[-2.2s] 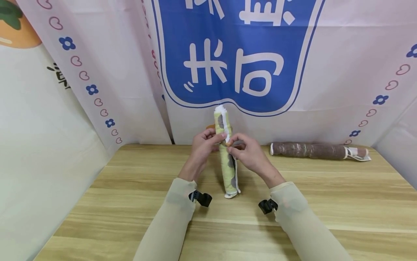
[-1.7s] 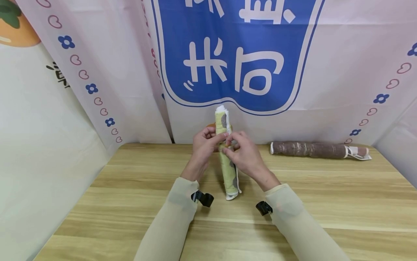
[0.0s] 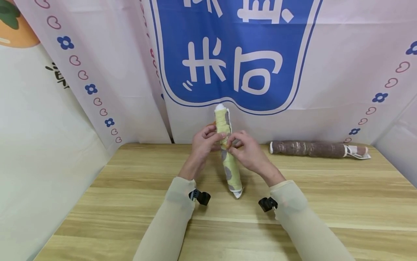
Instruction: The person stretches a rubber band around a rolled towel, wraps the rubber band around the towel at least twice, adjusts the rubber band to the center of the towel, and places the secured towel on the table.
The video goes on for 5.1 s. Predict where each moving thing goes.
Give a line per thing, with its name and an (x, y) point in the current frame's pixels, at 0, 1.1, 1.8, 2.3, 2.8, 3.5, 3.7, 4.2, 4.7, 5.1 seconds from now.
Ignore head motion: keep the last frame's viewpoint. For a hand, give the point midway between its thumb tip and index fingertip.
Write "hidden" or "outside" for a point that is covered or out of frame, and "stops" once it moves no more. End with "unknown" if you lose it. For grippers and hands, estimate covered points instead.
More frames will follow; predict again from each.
rolled yellow and grey towel: (227, 152) (227, 151) (225, 150) (225, 150) (224, 147) (224, 140) (227, 140) (232, 146) (234, 156) (236, 158)
thin yellow rubber band: (226, 146) (226, 145) (224, 146) (224, 146) (224, 144) (224, 139) (228, 139) (237, 148) (238, 156) (237, 158)
left hand: (217, 131) (217, 131) (217, 129) (217, 129) (215, 128) (209, 124) (210, 127) (209, 136) (216, 155) (215, 157)
right hand: (222, 149) (221, 149) (221, 148) (220, 149) (221, 145) (225, 147) (229, 148) (242, 153) (245, 157) (245, 159)

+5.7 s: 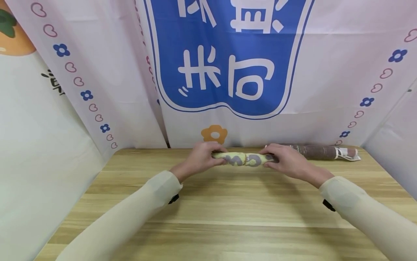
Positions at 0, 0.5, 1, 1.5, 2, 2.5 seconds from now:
rolled yellow and grey towel: (243, 159) (266, 156) (285, 158) (296, 161) (303, 164) (304, 165)
thin yellow rubber band: (245, 159) (268, 156) (285, 158) (297, 161) (305, 164) (305, 165)
left hand: (222, 159) (243, 156) (258, 159) (269, 160) (276, 162) (276, 164)
right hand: (256, 160) (277, 156) (294, 157) (306, 159) (314, 163) (314, 164)

